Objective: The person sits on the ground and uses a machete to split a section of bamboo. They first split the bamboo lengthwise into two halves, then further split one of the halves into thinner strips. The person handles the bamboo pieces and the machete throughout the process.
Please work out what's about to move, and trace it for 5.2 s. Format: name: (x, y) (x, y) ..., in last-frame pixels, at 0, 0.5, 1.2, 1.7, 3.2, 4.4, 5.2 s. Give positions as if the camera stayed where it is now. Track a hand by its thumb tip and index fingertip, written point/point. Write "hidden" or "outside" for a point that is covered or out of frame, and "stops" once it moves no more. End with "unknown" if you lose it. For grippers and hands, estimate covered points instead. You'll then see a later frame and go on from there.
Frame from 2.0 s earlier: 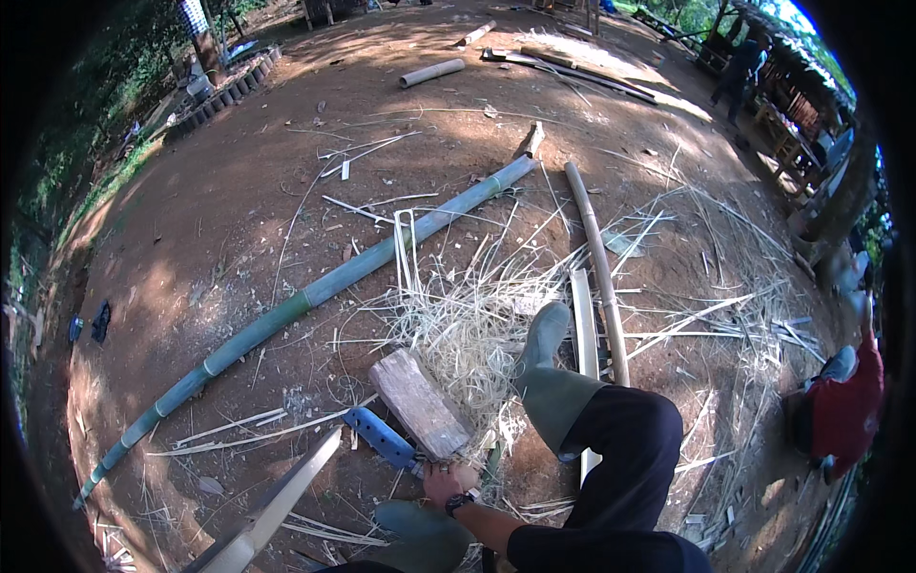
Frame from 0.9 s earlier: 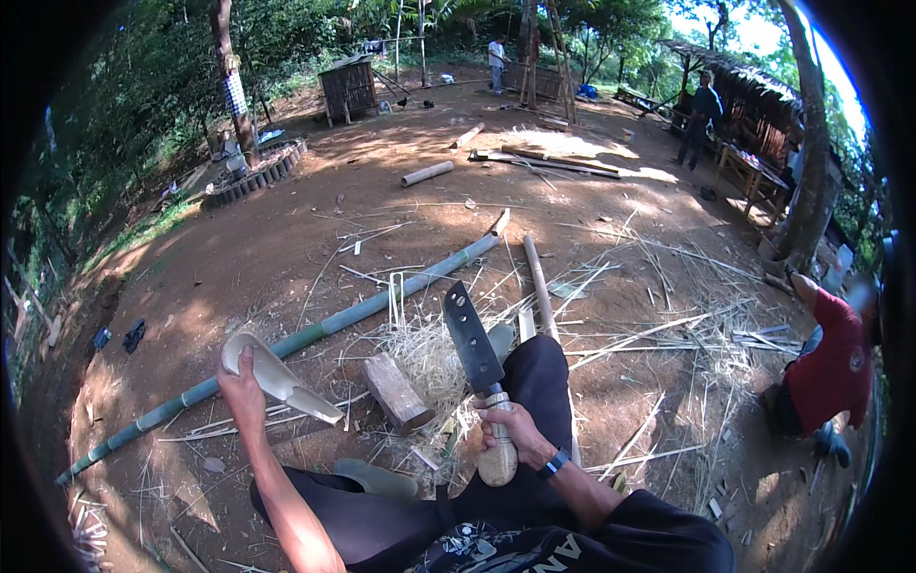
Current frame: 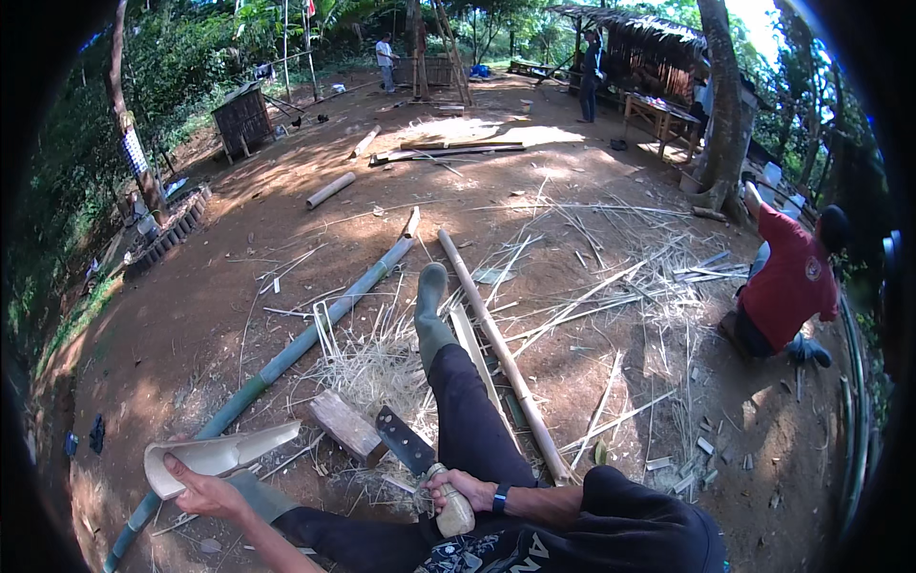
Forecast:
machete with perforated blade: (424, 464) (387, 440) (363, 365) (337, 366) (214, 396) (215, 390) (213, 422)
tapered half bamboo section: (222, 453) (226, 424) (201, 401) (221, 396) (237, 419) (231, 412) (223, 415)
left hand: (165, 457)/(170, 449) (165, 409)/(169, 414) (202, 394)/(205, 404) (214, 397)/(214, 401) (233, 412)/(236, 414) (234, 425)/(216, 402) (184, 411)/(208, 384)
right hand: (428, 484)/(423, 487) (410, 475)/(407, 472) (395, 429)/(385, 406) (378, 433)/(369, 411) (262, 449)/(254, 413) (260, 439)/(254, 403) (264, 466)/(252, 427)

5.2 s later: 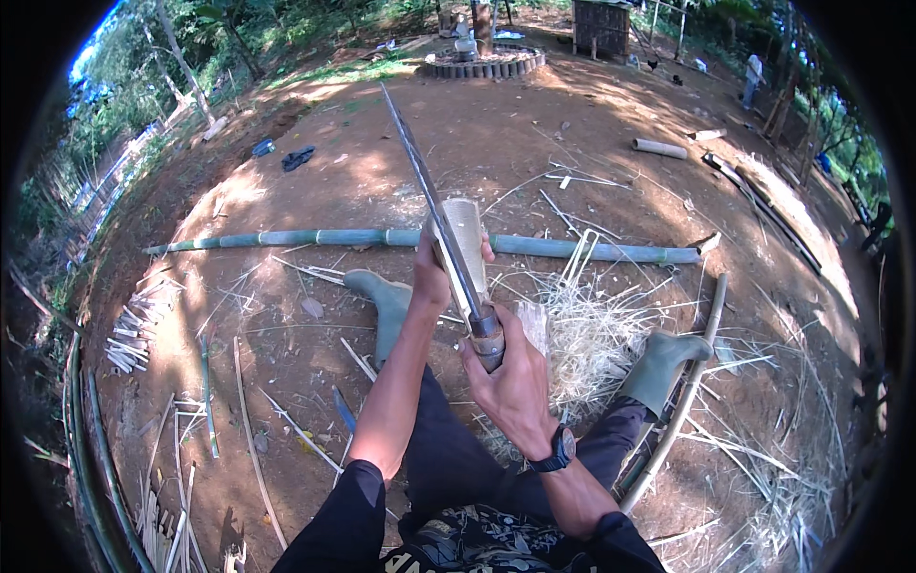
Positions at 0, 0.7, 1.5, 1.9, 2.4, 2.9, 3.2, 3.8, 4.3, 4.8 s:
machete with perforated blade: (458, 265) (450, 249) (447, 253) (458, 250) (461, 239) (457, 235) (459, 233) (451, 248) (478, 254) (511, 248)
tapered half bamboo section: (462, 258) (461, 254) (458, 247) (450, 252) (443, 258) (446, 238) (446, 235) (422, 245) (443, 255) (476, 266)
left hand: (427, 222)/(474, 221) (434, 225)/(468, 227) (423, 223)/(462, 222) (423, 225)/(461, 218) (416, 220)/(456, 221) (420, 262)/(437, 253) (444, 298)/(443, 273) (461, 308)/(455, 282) (475, 308)/(466, 286) (489, 318)/(478, 289)
right hand: (467, 346)/(494, 305) (464, 337)/(490, 297) (458, 333)/(484, 291) (459, 329)/(483, 293) (464, 319)/(487, 289) (460, 311)/(486, 279) (461, 309)/(488, 275) (450, 325)/(478, 292) (464, 327)/(495, 298) (509, 321)/(527, 292)

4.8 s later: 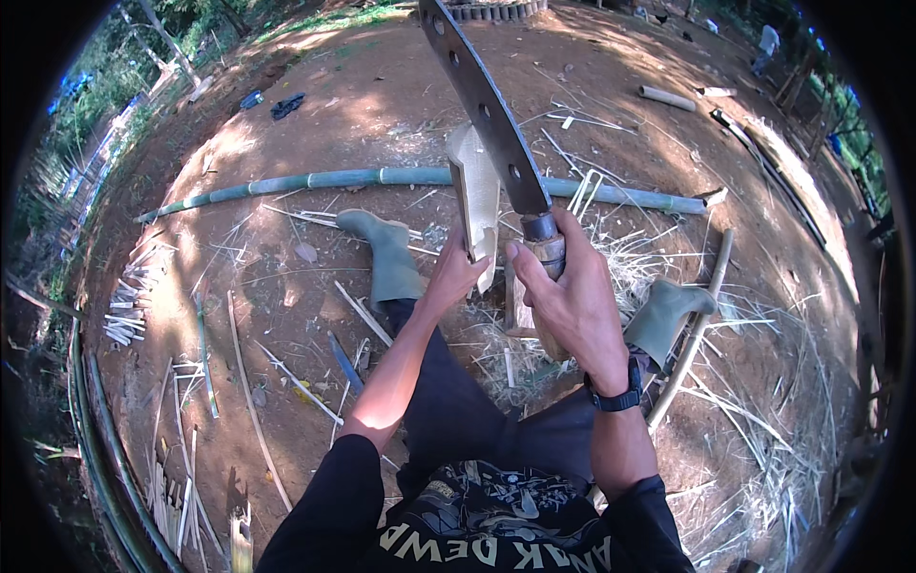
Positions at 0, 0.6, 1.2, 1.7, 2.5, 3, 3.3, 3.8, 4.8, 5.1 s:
machete with perforated blade: (518, 172) (559, 145) (529, 165) (545, 161) (544, 153) (558, 161) (580, 163) (542, 195) (559, 164) (610, 184)
tapered half bamboo section: (477, 201) (497, 171) (483, 193) (491, 194) (483, 190) (510, 190) (533, 185) (505, 184) (516, 206) (554, 206)
left hand: (490, 254)/(479, 224) (487, 232)/(480, 228) (480, 244)/(472, 236) (488, 283)/(454, 245) (460, 277)/(448, 249) (496, 57)/(503, 23) (490, 61)/(499, 41) (496, 87)/(487, 76) (430, 94)/(425, 71) (490, 107)/(483, 81)
right hand: (516, 253)/(535, 222) (542, 225)/(572, 192) (523, 227)/(550, 202) (534, 217)/(557, 209) (538, 199)/(561, 199) (554, 226)/(567, 213) (600, 228)/(612, 199) (543, 258)/(554, 247) (598, 245)/(597, 232) (646, 267)/(645, 262)

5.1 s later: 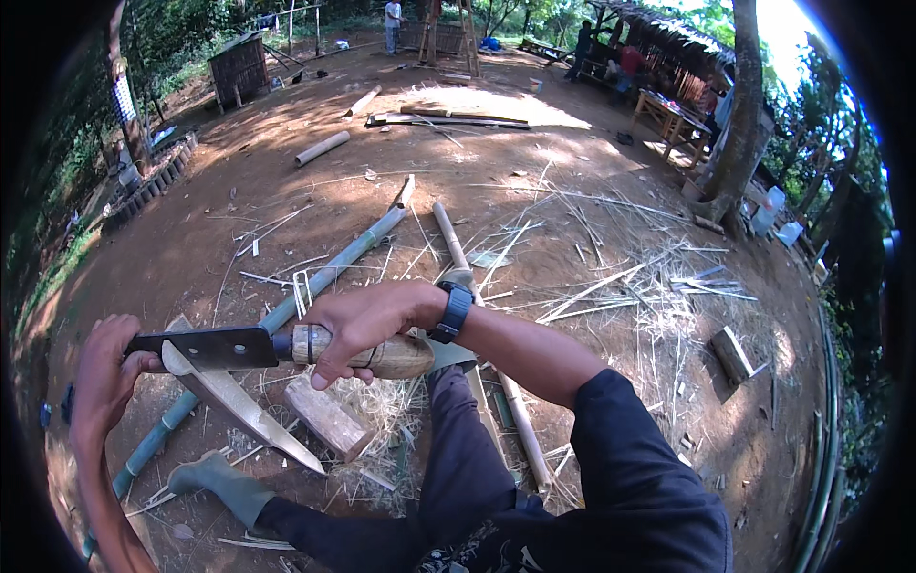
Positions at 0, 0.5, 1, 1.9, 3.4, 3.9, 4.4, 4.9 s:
machete with perforated blade: (250, 347) (280, 344) (292, 337) (279, 344) (275, 362) (263, 389) (244, 411) (172, 333)
tapered half bamboo section: (236, 401) (240, 395) (249, 389) (238, 397) (254, 390) (236, 404) (227, 426) (149, 385)
left hand: (147, 364)/(129, 349) (166, 352)/(149, 335) (186, 352)/(174, 333) (175, 353)/(158, 338) (317, 455)/(290, 421) (313, 459)/(282, 431) (307, 466)/(277, 442) (267, 451)/(230, 422)
right hand: (317, 389)/(324, 373) (349, 392)/(328, 378) (371, 379)/(353, 367) (356, 381)/(349, 363) (325, 425)/(322, 379) (319, 437)/(308, 381) (310, 452)/(293, 400) (259, 395)/(255, 344)

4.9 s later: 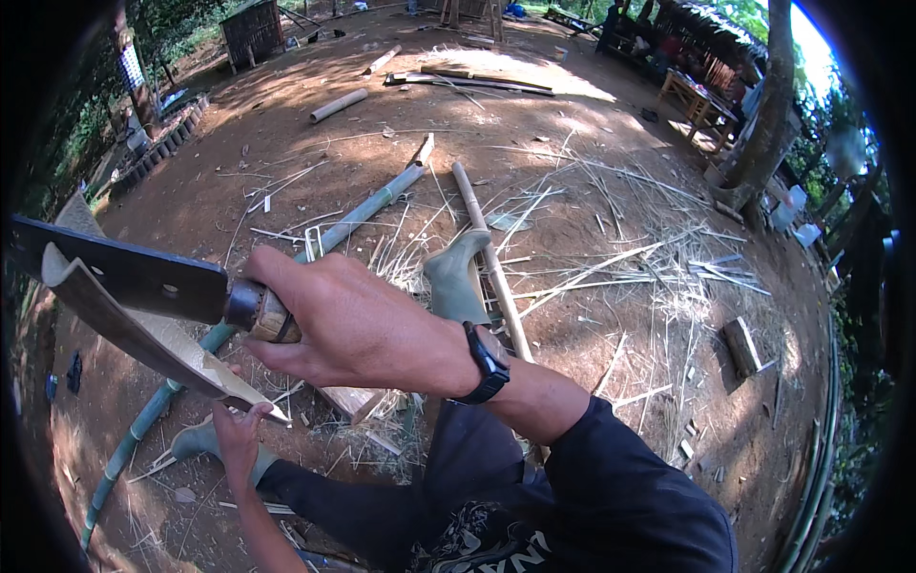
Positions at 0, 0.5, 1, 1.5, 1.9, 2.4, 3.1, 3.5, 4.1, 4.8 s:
machete with perforated blade: (179, 286) (268, 340) (275, 338) (279, 343) (259, 335) (249, 321) (265, 357) (231, 322) (270, 378) (307, 356)
tapered half bamboo section: (157, 344) (230, 354) (256, 328) (265, 329) (245, 307) (242, 305) (223, 341) (181, 311) (230, 374) (275, 342)
left hand: (277, 411)/(240, 381) (305, 428)/(283, 400) (310, 427)/(294, 397) (316, 424)/(292, 395) (291, 406)/(272, 400) (285, 391)/(250, 382) (278, 382)/(275, 385) (267, 396)/(251, 391) (152, 283)/(157, 271) (215, 223)/(221, 218)
right hand: (272, 354)/(270, 297) (315, 373)/(314, 342) (327, 385)/(327, 354) (335, 390)/(334, 358) (316, 380)/(310, 341) (298, 321)/(304, 302) (305, 379)/(301, 353) (298, 362)/(299, 333) (302, 411)/(307, 391) (360, 400)/(359, 390)

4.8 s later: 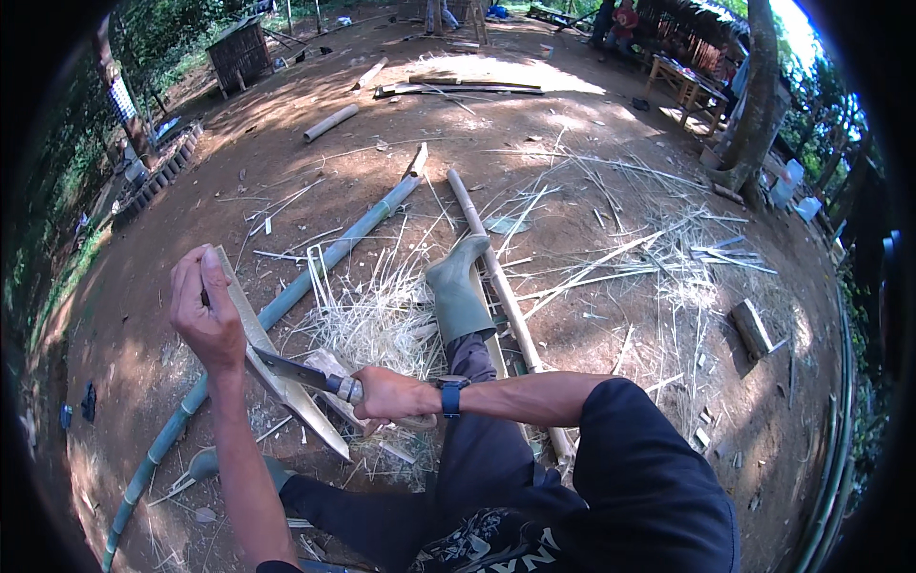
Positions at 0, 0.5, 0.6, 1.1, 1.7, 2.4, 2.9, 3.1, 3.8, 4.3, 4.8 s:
machete with perforated blade: (308, 375) (308, 367) (317, 350) (260, 171) (269, 383) (295, 369) (294, 353) (282, 370) (344, 441) (364, 426) (455, 359)
tapered half bamboo section: (272, 365) (253, 385) (277, 339) (163, 305) (215, 361) (250, 365) (237, 387) (233, 382) (181, 376) (127, 420) (102, 520)
narrow bamboo strip: hidden hidden hidden hidden hidden hidden (259, 320) (238, 330) (365, 301) (370, 398) (370, 398)
left hand: (205, 258)/(210, 253) (196, 280)/(191, 255) (186, 339)/(174, 296) (203, 499)/(203, 485) (145, 306)/(143, 282) (196, 260)/(193, 241) (171, 285)/(163, 262) (168, 281)/(161, 258) (101, 311)/(101, 295) (48, 359)/(47, 338) unknown
right hand: (362, 413)/(361, 405) (355, 399)/(352, 378) (363, 390)/(365, 372) (273, 246)/(283, 209) (305, 417)/(302, 404) (327, 398)/(326, 386) (340, 356)/(334, 345) (322, 388)/(319, 375) (365, 459)/(375, 454) (411, 438)/(415, 429) (468, 353)/(464, 343)

